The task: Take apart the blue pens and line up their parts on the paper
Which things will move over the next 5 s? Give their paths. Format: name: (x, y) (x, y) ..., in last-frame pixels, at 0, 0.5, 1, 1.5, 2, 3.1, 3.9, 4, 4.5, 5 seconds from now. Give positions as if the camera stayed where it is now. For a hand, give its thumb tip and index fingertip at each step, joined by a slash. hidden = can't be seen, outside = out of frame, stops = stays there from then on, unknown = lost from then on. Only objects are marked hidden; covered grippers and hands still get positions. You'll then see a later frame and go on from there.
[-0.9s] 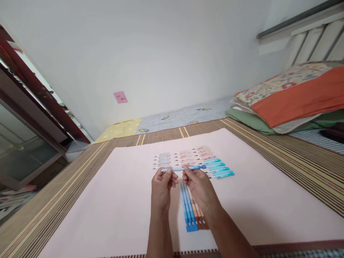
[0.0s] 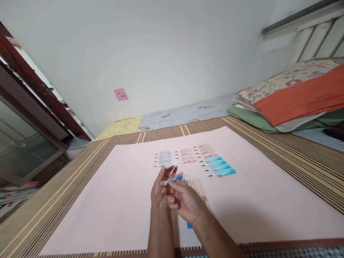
blue pen (barrel with dark blue end): (174, 179) (167, 182) (164, 186) (167, 183) (167, 182) (163, 182) stops
light blue pen grip section: (167, 166) (169, 167) (169, 168) (168, 168) (170, 168) (185, 164) stops
thin pen refill: (175, 164) (178, 166) (179, 167) (180, 168) (189, 159) (190, 162) (194, 158) (191, 157) (187, 168) (185, 166)
left hand: (164, 166)/(169, 167) (167, 166)/(169, 178) unknown
right hand: (167, 177)/(163, 183) (166, 174)/(162, 191) (165, 181)/(165, 197) (182, 169)/(179, 173) (195, 165)/(192, 168) (196, 164)/(195, 164) (194, 164)/(196, 162) (193, 160)/(196, 162) (191, 167)/(190, 169) (192, 165)/(193, 170)

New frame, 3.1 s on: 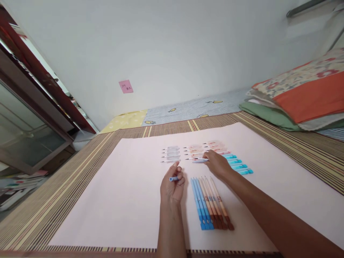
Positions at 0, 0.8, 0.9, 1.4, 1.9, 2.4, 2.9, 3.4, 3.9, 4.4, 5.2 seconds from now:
blue pen (barrel with dark blue end): (174, 179) (174, 179) (174, 179) (173, 179) (172, 178) (173, 178) (172, 178) (172, 178) (172, 179) (175, 178) (202, 164)
right hand: (206, 162)/(205, 161) (204, 161)/(207, 159) (204, 157)/(207, 159) (202, 164)/(200, 166) (202, 162)/(203, 167) (215, 162)/(216, 168) (207, 162)/(209, 165) (212, 162)/(213, 167) (207, 162)/(208, 165) (184, 180)/(178, 179) (205, 163)/(203, 165)

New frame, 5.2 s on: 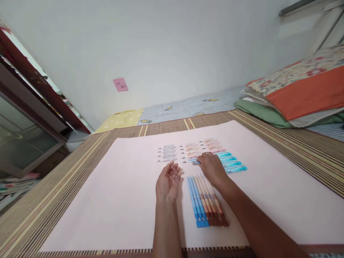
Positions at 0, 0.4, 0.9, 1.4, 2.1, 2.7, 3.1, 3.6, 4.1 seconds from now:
right hand: (200, 162)/(198, 164) (204, 163)/(202, 164) (203, 163)/(201, 164) (203, 162)/(202, 165) (202, 161)/(202, 162) (202, 160)/(202, 162) (202, 160)/(202, 161) (208, 158)/(205, 158) (210, 156)/(208, 155)

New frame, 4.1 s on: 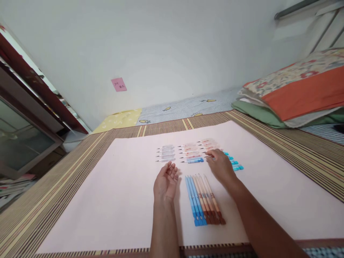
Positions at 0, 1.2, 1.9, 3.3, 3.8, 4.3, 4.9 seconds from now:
blue pen (barrel with dark blue end): (191, 201) (191, 201) (191, 201) (205, 254) outside outside outside
left hand: (168, 164)/(170, 163) outside (189, 209)/(184, 205) outside outside outside outside
right hand: (207, 156)/(206, 155) outside outside outside outside outside outside

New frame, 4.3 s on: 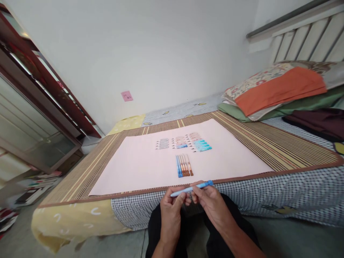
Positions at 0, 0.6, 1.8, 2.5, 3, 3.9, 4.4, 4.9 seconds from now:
blue pen (barrel with dark blue end): (193, 188) (198, 187) (195, 185) (196, 185) (189, 155) (177, 146) stops
left hand: (184, 191)/(185, 189) (185, 184)/(187, 196) (195, 194)/(192, 191) (184, 184)/(198, 206) (171, 154)/(179, 162) (166, 142)/(169, 147) (165, 143)/(168, 151) (163, 145)/(168, 149)
right hand: (194, 186)/(192, 189) (195, 186)/(194, 189) (195, 179)/(193, 191) (194, 181)/(189, 188) (186, 153)/(181, 156) (173, 144)/(173, 147) (176, 144)/(174, 144) (173, 143)/(170, 149)

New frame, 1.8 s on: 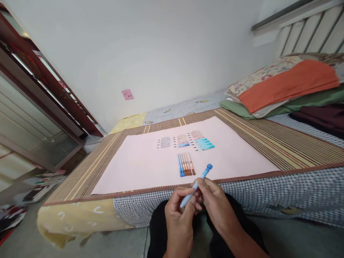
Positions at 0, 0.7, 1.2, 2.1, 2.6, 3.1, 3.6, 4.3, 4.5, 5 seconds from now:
blue pen (barrel with dark blue end): (197, 185) (199, 186) (191, 154) (178, 144) (179, 144) (177, 145) (165, 154) (168, 156) stops
left hand: (197, 195)/(194, 192) (186, 184)/(200, 207) (172, 153)/(181, 161) (167, 141)/(171, 146) (166, 141)/(169, 150) (165, 144)/(169, 147) (165, 142)/(166, 152) (170, 144)/(170, 149) (170, 144)/(170, 148) (171, 144)/(172, 147)
right hand: (198, 179)/(195, 191) (196, 182)/(191, 188) (188, 152)/(183, 155) (174, 143)/(174, 146) (177, 142)/(176, 143) (175, 142)/(172, 147) (165, 150)/(161, 159) (173, 146)/(170, 149) (175, 148)/(172, 149) (179, 144)/(177, 143)

